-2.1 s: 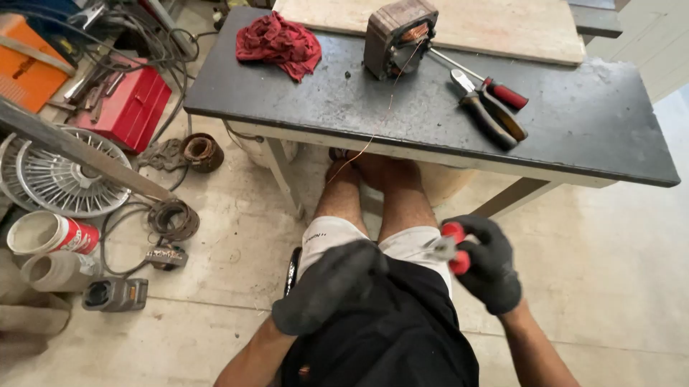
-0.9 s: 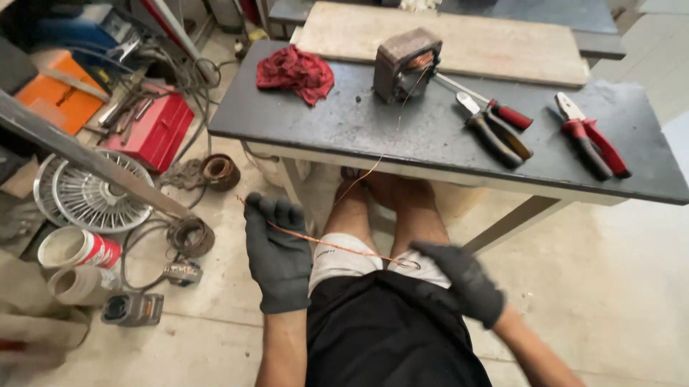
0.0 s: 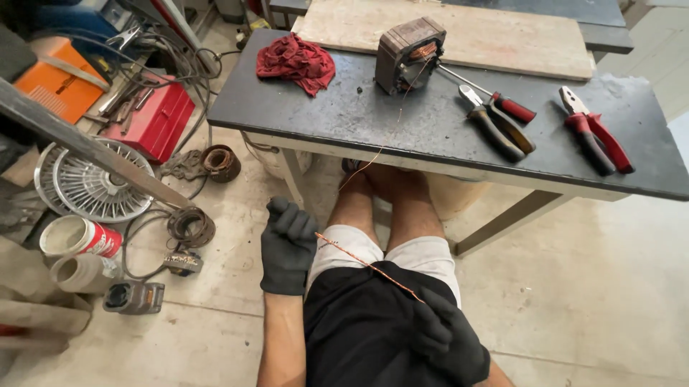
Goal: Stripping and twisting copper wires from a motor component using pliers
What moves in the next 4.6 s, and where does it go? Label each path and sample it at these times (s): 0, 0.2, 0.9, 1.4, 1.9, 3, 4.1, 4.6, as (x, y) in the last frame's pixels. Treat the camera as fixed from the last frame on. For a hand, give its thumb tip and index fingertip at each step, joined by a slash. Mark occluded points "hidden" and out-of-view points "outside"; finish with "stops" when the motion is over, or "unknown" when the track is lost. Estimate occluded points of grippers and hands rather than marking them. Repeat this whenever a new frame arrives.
twisted copper wire strand: (357, 259) (355, 243) (366, 243) (414, 248) (465, 254) (388, 246) (380, 252) (354, 247)
left hand: (277, 206)/(283, 203) (281, 201)/(296, 190) (268, 207)/(282, 204) (410, 277)/(403, 274) (372, 262)/(372, 262) (347, 222)/(354, 217) (354, 235)/(358, 238) (323, 225)/(325, 223)
right hand: (420, 289)/(442, 329) (432, 281)/(420, 316) (452, 267)/(435, 266) (437, 267)/(422, 258) (549, 237)/(540, 233) (467, 274)/(456, 254) (445, 273)/(438, 256) (419, 287)/(403, 281)

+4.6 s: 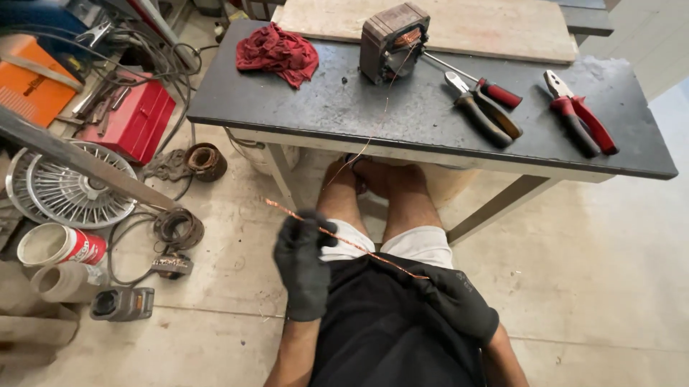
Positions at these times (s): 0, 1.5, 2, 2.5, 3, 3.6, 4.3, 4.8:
twisted copper wire strand: (350, 243) (427, 250) (419, 260) (409, 274) (400, 270) (391, 266) (371, 239) (375, 256)
left hand: (317, 222)/(319, 219) (363, 240)/(385, 244) (377, 244)/(389, 246) (378, 243)/(391, 247) (384, 245)/(394, 250) (385, 239)/(395, 241) (375, 232)/(384, 232) (368, 224)/(380, 229)
right hand: (417, 280)/(400, 275) (430, 253)/(417, 234) (424, 244)/(408, 267) (419, 253)/(410, 275) (406, 269)/(405, 291) (405, 274)/(411, 296) (398, 265)/(374, 240) (394, 310)/(371, 296)

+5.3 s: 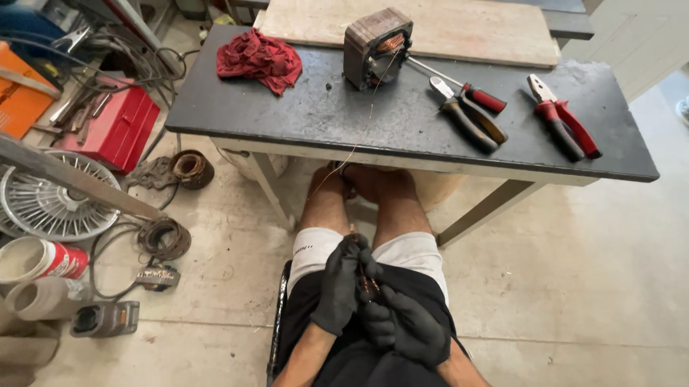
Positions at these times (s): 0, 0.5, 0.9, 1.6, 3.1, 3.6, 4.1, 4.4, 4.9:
twisted copper wire strand: (365, 279) (362, 267) (408, 260) (405, 251) (345, 248) (294, 234) (263, 228) (258, 245) (267, 269)
left hand: (354, 239)/(365, 242) (352, 237)/(362, 237) (343, 241)/(355, 240) (375, 247)/(389, 250) (297, 227)/(317, 225) (326, 242)/(327, 238) (286, 241)/(302, 253) (302, 235)/(284, 262) (255, 218)/(238, 239)
right hand: (385, 335)/(366, 337) (376, 304)/(364, 312) (417, 258)/(415, 256) (411, 246)/(408, 243) (416, 263)/(421, 244) (367, 260)/(365, 256) (328, 290)/(328, 284) (317, 304)/(317, 305) (331, 326)/(333, 324)

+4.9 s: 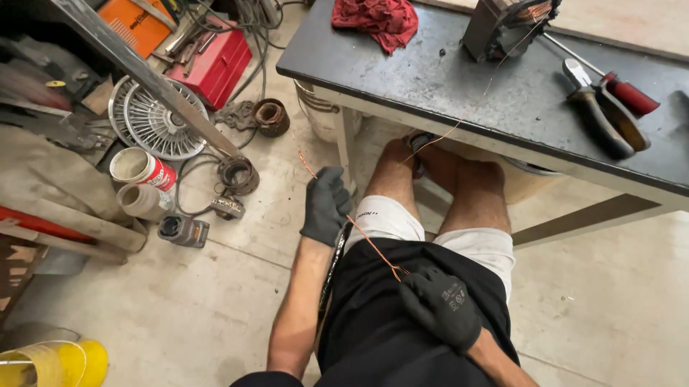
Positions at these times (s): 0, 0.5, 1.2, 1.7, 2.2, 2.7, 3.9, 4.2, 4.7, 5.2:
twisted copper wire strand: (352, 220) (359, 226) (381, 234) (386, 235) (380, 230) (378, 223) (389, 218) (402, 205) (408, 220) (412, 214)
left hand: (349, 171)/(330, 186) (301, 150)/(313, 161) (316, 172)/(326, 166) (318, 173)/(329, 170) (314, 173)/(319, 171) (308, 173)/(311, 173) (360, 183)/(372, 176) (406, 196)/(413, 194) (386, 193)/(396, 190) (406, 203)/(406, 199)
right hand: (401, 288)/(403, 287) (422, 291)/(420, 294) (455, 291)/(453, 278) (451, 286)/(449, 295) (446, 282)/(456, 251) (440, 261)/(436, 241) (474, 284)/(472, 265) (478, 278)/(475, 266) (485, 281)/(481, 268) (468, 273)/(477, 244)

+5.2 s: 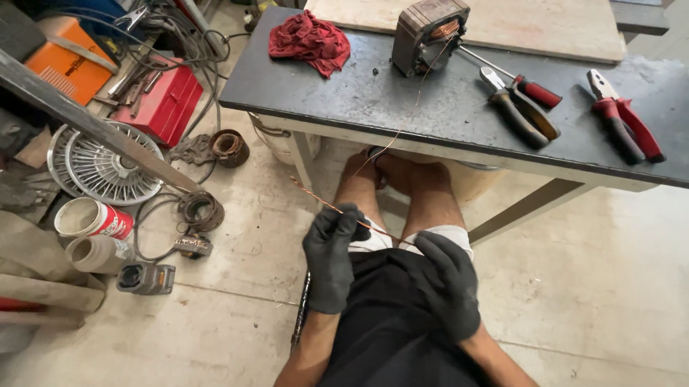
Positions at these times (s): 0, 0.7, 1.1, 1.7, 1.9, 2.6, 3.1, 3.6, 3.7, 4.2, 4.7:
twisted copper wire strand: (361, 223) (371, 228) (370, 221) (380, 215) (383, 216) (407, 248) (390, 236) (396, 241) (400, 239) (396, 234) (385, 246)
left hand: (353, 213)/(354, 209) (368, 219)/(373, 219) (376, 223)/(388, 221) (396, 228)/(408, 239) (398, 230)/(409, 243) (404, 234)/(407, 231) (369, 220)/(373, 218) (372, 222)/(377, 225) (369, 220)/(375, 223) (354, 214)/(359, 212) (364, 223)/(372, 229)
right hand: (420, 270)/(424, 241) (413, 261)/(398, 243) (408, 258)/(404, 251) (416, 257)/(412, 252) (417, 257)/(412, 253) (413, 262)/(407, 257) (425, 264)/(419, 259) (438, 271)/(432, 255) (442, 269)/(436, 252) (445, 271)/(438, 253) (425, 273)/(427, 282)

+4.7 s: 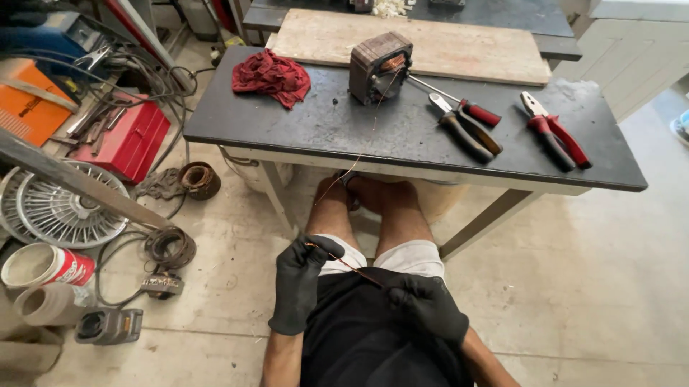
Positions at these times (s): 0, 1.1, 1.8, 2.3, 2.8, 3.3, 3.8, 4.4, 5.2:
twisted copper wire strand: (350, 267) (441, 248) (491, 252) (454, 253) (447, 245) (436, 242) (450, 243) (441, 213) (417, 190)
left hand: (327, 246)/(336, 252) (383, 272)/(387, 263) (377, 273)/(381, 259) (363, 280)/(375, 266) (385, 290)/(392, 271) (404, 311)/(414, 287) (399, 283)/(405, 275) (398, 280)/(397, 288) (386, 268)/(387, 263)
right hand: (391, 290)/(393, 299) (448, 241)/(443, 239) (529, 244)/(528, 240) (494, 235)/(486, 235) (423, 253)/(421, 254) (412, 254)/(412, 261) (419, 261)/(413, 258) (413, 257)/(401, 253) (403, 272)/(401, 281)

